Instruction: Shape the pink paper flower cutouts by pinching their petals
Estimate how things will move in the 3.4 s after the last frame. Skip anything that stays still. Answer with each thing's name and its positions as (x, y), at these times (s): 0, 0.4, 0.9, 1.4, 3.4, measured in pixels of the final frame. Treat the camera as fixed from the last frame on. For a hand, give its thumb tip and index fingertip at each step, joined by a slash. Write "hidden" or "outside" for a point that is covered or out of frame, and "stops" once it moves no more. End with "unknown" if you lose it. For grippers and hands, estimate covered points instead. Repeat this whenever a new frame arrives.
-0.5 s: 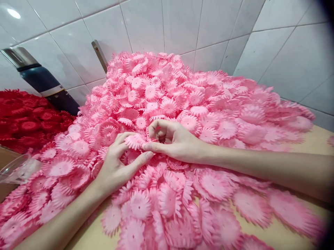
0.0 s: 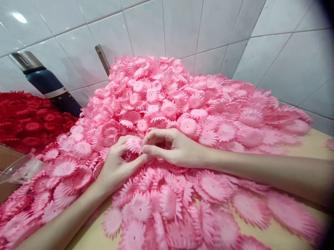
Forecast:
left hand: (151, 153)/(148, 153) (149, 151)/(145, 154) (147, 152)/(149, 155) (144, 147)/(146, 151) unknown
right hand: (143, 154)/(145, 151) (144, 158)/(145, 146) (144, 157)/(145, 145) (148, 147)/(147, 139) (153, 139)/(150, 135)

